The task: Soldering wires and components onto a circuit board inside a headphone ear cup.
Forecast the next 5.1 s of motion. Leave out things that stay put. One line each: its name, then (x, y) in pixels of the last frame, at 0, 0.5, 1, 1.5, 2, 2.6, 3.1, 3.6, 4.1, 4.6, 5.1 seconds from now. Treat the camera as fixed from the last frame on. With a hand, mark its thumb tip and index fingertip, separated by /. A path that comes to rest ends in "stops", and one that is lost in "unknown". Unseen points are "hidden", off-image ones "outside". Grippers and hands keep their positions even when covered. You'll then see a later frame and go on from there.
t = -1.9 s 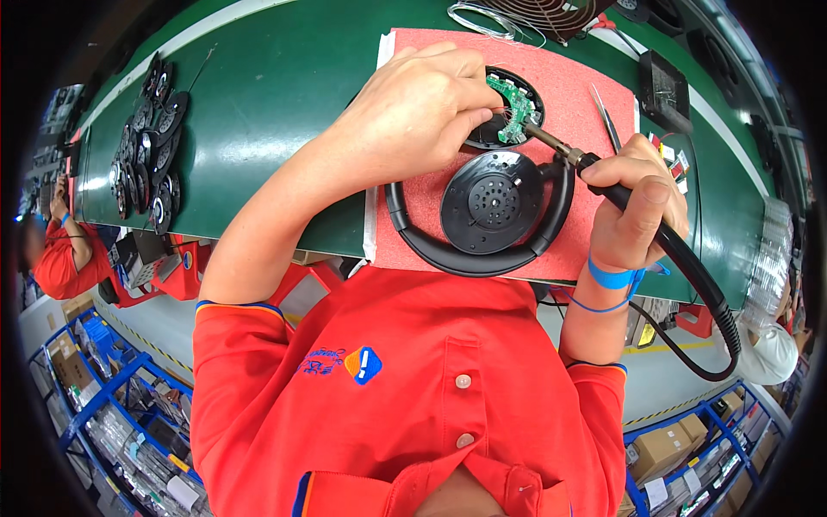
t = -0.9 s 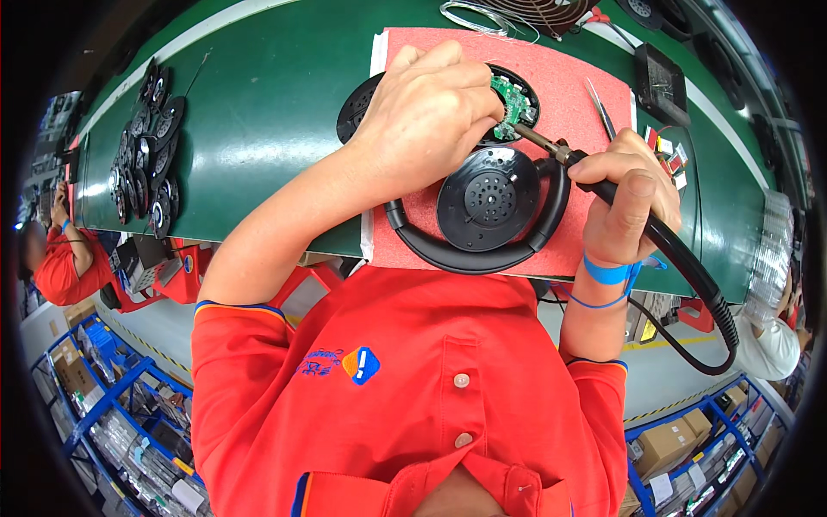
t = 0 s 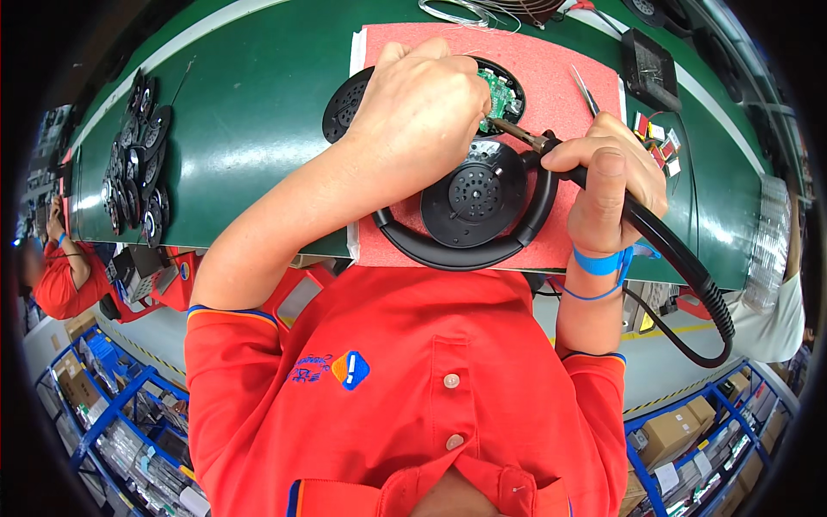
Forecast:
soldering iron: (572, 168) (581, 174) (740, 188) (733, 90) (749, 112) (758, 273) (757, 190) (624, 124) (639, 161) (574, 92) (523, 102)
black headphones with open ear cup: (469, 178) (469, 178) (469, 178) (431, 168) (699, 113) (747, 100) hidden hidden hidden hidden hidden
black headphones with open ear cup: hidden hidden hidden (733, 69) (742, 89) (752, 225) (597, 98) (483, 184) (483, 184) (458, 175) (434, 166)
left hand: (466, 111)/(465, 114) (456, 112)/(456, 111) (448, 119)/(448, 120) (367, 260)/(383, 236) (624, 134)/(655, 114) (735, 122)/(751, 110) (507, 133)/(514, 92) (384, 169)/(374, 146) (462, 139)/(476, 117) (201, 75)/(202, 75) (184, 80)/(185, 82)
right hand: (598, 144)/(561, 160) (603, 158)/(567, 166) (736, 168)/(727, 145) (730, 92)/(733, 78) (751, 118)/(752, 108) (743, 275)/(752, 274) (704, 182)/(733, 203) (612, 136)/(610, 116) (626, 140)/(629, 124) (546, 110)/(548, 100) (510, 127)/(508, 111)

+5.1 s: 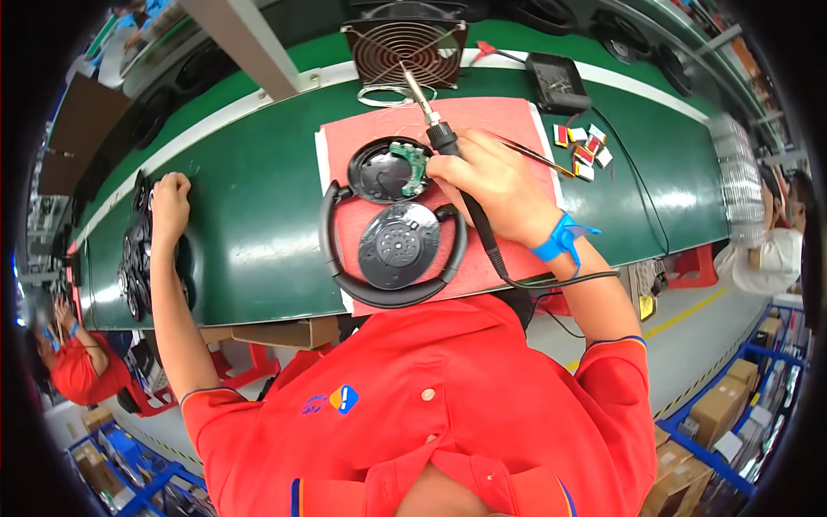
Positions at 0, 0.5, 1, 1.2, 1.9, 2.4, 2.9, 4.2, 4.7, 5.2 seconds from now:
soldering iron: (452, 158) (483, 137) (480, 128) (455, 141) (526, 121) (487, 146) (507, 161) (516, 127) (544, 144) (494, 182)
metal tweezers with yellow end: (532, 155) (532, 155) (532, 155) (532, 155) (510, 144) (446, 157) (479, 174) (470, 135) (510, 132) (511, 138)
black speaker disc with wire: (155, 196) (195, 204) (281, 223) (343, 237) (336, 224) (330, 224) (333, 231) hidden hidden (302, 185)
left hand: (184, 182)/(185, 184) (396, 182)/(393, 183) (419, 159)/(421, 162) (410, 154)/(413, 158) (396, 145)/(398, 155) (389, 157)/(396, 163) (393, 168)/(399, 174) (390, 158)/(391, 160) (410, 165)/(408, 161) (410, 172)/(409, 166)
right hand: (449, 181)/(441, 169) (449, 176)/(456, 155) (436, 161)/(448, 139) (422, 177)/(428, 154) (501, 143)/(501, 126) (461, 162)/(468, 161) (481, 180)/(491, 174) (474, 149)/(493, 151) (517, 155)/(519, 138) (516, 185)/(493, 177)

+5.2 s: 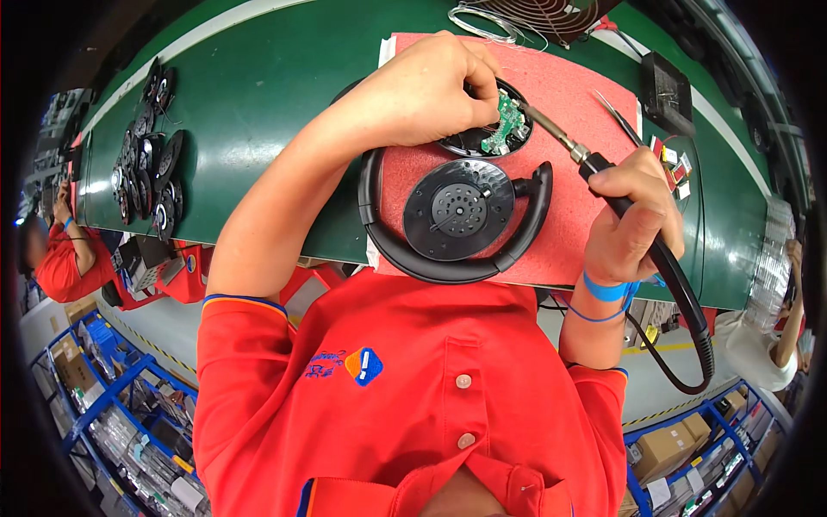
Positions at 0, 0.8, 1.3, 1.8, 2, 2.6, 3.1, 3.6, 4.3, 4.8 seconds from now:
soldering iron: (610, 184) (581, 185) (584, 190) (589, 192) (588, 191) (579, 190) (578, 190) (577, 189) (578, 192) (589, 195)
right hand: (642, 207)/(602, 173) (583, 169)/(568, 179) (590, 173)/(572, 186) (603, 176)/(580, 186) (601, 176)/(579, 189) (596, 177)/(568, 184) (594, 175)/(566, 182) (588, 175)/(564, 184) (586, 176)/(565, 186) (596, 175)/(580, 191)

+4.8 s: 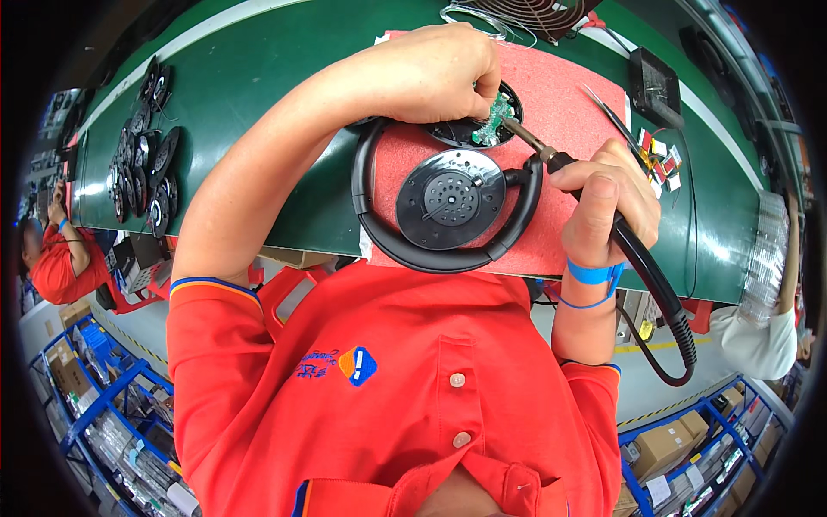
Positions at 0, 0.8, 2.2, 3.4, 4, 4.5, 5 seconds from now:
soldering iron: (578, 181) (577, 174) (568, 174) (729, 240) (729, 109) (733, 110) (771, 226)
black headphones with open ear cup: (447, 182) (447, 182) (447, 182) (447, 182) (374, 164) (700, 26) (730, 88)
black headphones with open ear cup: hidden hidden hidden (772, 132) (746, 108) (754, 131) (792, 239)
black speaker disc with wire: (363, 118) (363, 118) (363, 118) (363, 118) (363, 118) (650, 60) (734, 78)
left hand: (477, 107)/(468, 102) (476, 102)/(472, 103) (475, 100)/(471, 100) (401, 142)/(403, 137) (334, 249)/(334, 232) outside (713, 99)/(727, 82)
right hand: (584, 161)/(569, 178) (594, 161)/(568, 169) (585, 162)/(555, 166) (731, 217)/(724, 213) (721, 111)/(731, 104) (731, 115)/(735, 104) (758, 225)/(767, 228)

